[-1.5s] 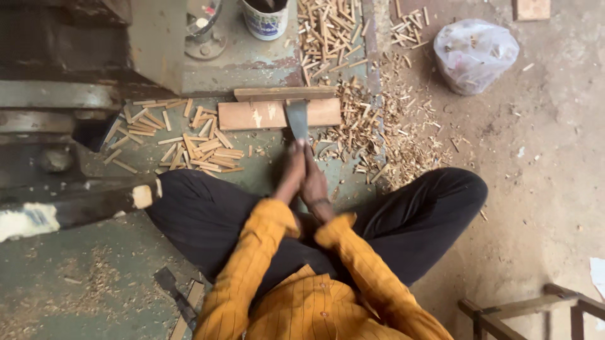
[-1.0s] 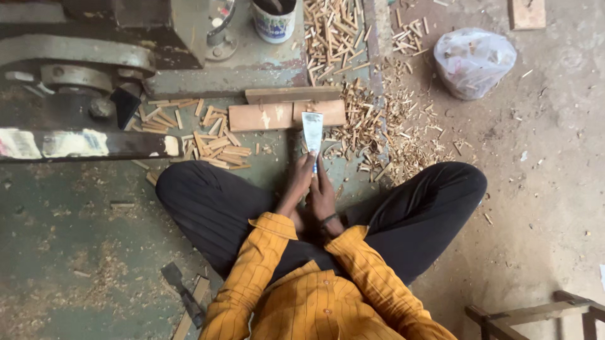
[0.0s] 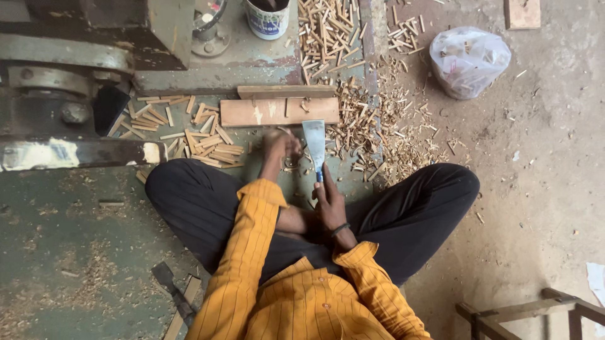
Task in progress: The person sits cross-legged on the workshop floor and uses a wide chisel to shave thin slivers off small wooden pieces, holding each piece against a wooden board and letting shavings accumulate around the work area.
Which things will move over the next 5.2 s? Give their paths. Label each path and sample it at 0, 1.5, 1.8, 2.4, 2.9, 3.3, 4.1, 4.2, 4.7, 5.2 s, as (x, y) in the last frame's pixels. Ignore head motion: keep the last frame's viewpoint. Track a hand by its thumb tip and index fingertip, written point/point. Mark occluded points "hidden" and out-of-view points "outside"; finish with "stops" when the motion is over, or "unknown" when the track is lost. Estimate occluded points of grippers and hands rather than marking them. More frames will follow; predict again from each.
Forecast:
wide chisel with blue-banded handle: (318, 159) (293, 128) (316, 150) (382, 164) (375, 167) (346, 166) (301, 152) (300, 153) (301, 151) (294, 131)
left hand: (295, 130)/(297, 131) (298, 123)/(299, 133) (288, 120)/(293, 131) (286, 114)/(284, 120) (286, 112)/(285, 106) (284, 103)/(278, 101) (302, 158)/(311, 161) (302, 158)/(311, 162) (302, 157)/(312, 163) (297, 129)/(305, 140)
right hand: (317, 184)/(327, 162) (284, 147)/(299, 119) (314, 172)/(322, 152) (381, 198)/(367, 184) (366, 197)/(362, 181) (345, 194)/(352, 175) (304, 179)/(311, 158) (304, 179)/(310, 157) (303, 178)/(310, 155) (291, 156)/(301, 125)

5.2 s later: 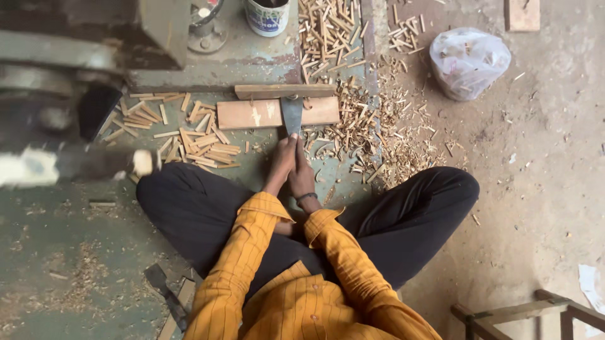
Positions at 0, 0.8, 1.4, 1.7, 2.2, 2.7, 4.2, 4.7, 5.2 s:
wide chisel with blue-banded handle: (293, 130) (342, 168) (338, 168) (317, 167) (292, 152) (291, 143) (339, 177) stops
left hand: (296, 127)/(303, 139) (284, 111)/(280, 106) (269, 115)/(270, 109) (276, 124)/(267, 114) (295, 155)/(305, 161) (294, 140)/(298, 151) (290, 106)/(290, 105) (284, 109)/(284, 107) (281, 111)/(280, 108)
right hand: (289, 156)/(300, 124) (341, 194)/(334, 190) (337, 194)/(331, 186) (318, 189)/(328, 168) (295, 177)/(302, 154) (283, 167)/(298, 138) (337, 197)/(327, 190) stops

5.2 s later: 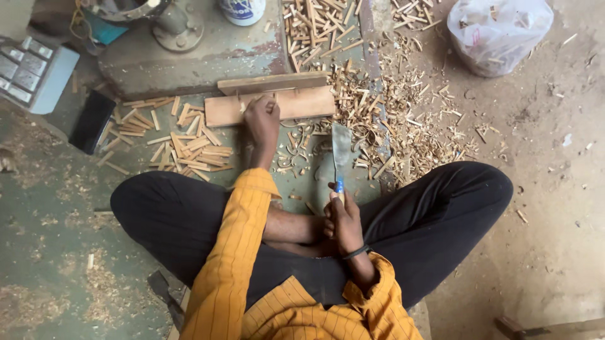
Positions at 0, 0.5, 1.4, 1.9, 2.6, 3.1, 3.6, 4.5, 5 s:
wide chisel with blue-banded handle: (339, 171) (307, 161) (296, 149) (290, 126) (356, 174) (366, 168) (363, 170) (369, 164) (359, 162)
left hand: (276, 104)/(273, 101) (290, 142)/(300, 148) (297, 154)/(307, 160) (293, 128)/(298, 136) (282, 112)/(276, 111) (273, 57)/(265, 55) (177, 125)/(167, 116) (198, 121)/(188, 114) (173, 114)/(163, 111)
right hand: (335, 195)/(330, 186) (306, 187)/(319, 162) (298, 182)/(306, 156) (285, 156)/(297, 129) (357, 203)/(352, 191) (366, 197)/(359, 180) (364, 193)/(356, 182) (369, 184)/(361, 192) (357, 182)/(349, 174)

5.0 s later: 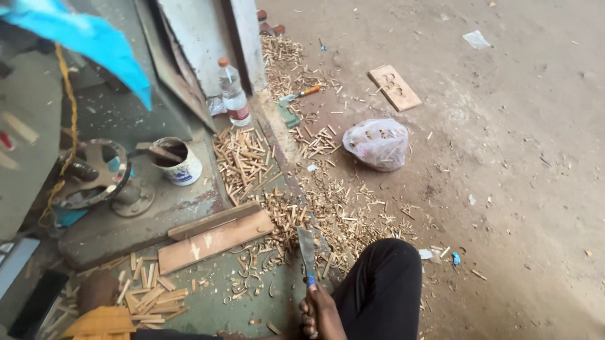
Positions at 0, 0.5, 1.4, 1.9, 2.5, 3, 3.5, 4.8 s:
wide chisel with blue-banded handle: (309, 267) (305, 272) (309, 266) (309, 268) (299, 266) (253, 274) (254, 274) (278, 321)
left hand: (129, 274)/(119, 274) (159, 264)/(149, 252) (233, 245)/(222, 235) (229, 251)/(208, 235) (233, 241)/(226, 236) (255, 280)/(270, 283) (257, 277)/(272, 280) (231, 276)/(230, 284)
right hand: (313, 287)/(305, 282) (307, 293)/(302, 283) (313, 293)/(309, 285) (314, 291)/(313, 291) (300, 297)/(303, 273) (263, 306)/(264, 279) (261, 305)/(260, 277) outside/(287, 329)

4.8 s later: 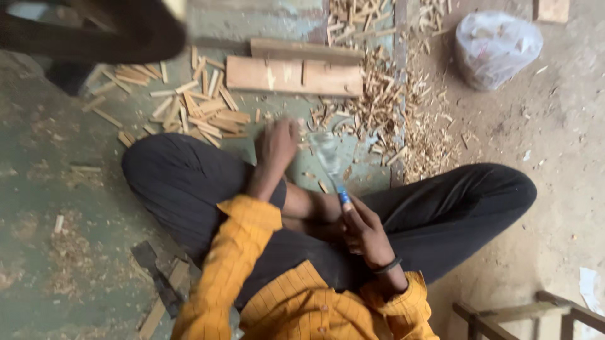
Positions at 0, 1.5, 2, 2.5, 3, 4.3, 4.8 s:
wide chisel with blue-banded handle: (337, 182) (345, 172) (342, 171) (315, 137) (315, 138) (318, 113) (345, 165)
small thin wooden stick: (303, 73) (292, 80) (300, 73) (305, 78) (305, 78) hidden (306, 76)
left hand: (294, 121)/(288, 128) (286, 84)/(279, 81) (301, 78)/(296, 79) (312, 141)/(322, 154) (313, 144)/(324, 156) (319, 119)/(321, 131) (313, 88)/(303, 78)
right hand: (348, 209)/(341, 192) (350, 198)/(344, 183) (346, 198)/(342, 181) (316, 167)/(327, 142) (317, 167)/(326, 142) (314, 144)/(329, 119) (346, 189)/(349, 170)

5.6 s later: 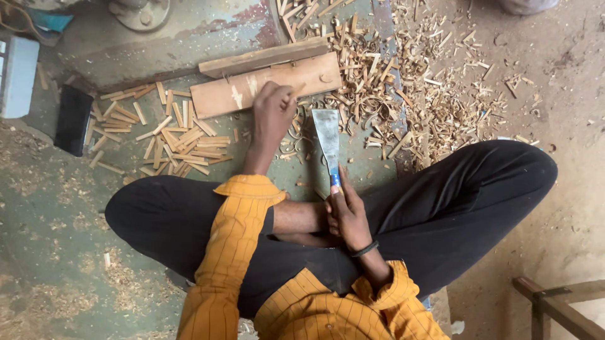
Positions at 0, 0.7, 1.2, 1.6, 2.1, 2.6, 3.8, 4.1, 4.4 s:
wide chisel with blue-banded handle: (333, 164) (333, 164) (336, 162) (338, 161) (340, 157) (332, 159) (300, 114) (289, 102) (320, 137)
small thin wooden stick: (297, 92) (319, 99) (273, 108) (273, 95) (268, 82) (278, 69) stops
left hand: (285, 95)/(283, 89) (312, 108)/(312, 103) (271, 111)/(269, 107) (271, 96)/(270, 99) (272, 93)/(263, 82) (284, 80)/(275, 79) (303, 117)/(314, 127) (292, 101)/(301, 110) (280, 109)/(281, 112)
right hand: (334, 191)/(339, 167) (335, 191)/(339, 166) (338, 188)/(342, 163) (341, 187)/(346, 163) (342, 184)/(347, 160) (333, 186)/(339, 159) (299, 154)/(308, 121) (284, 136)/(292, 106) (327, 167)/(328, 144)

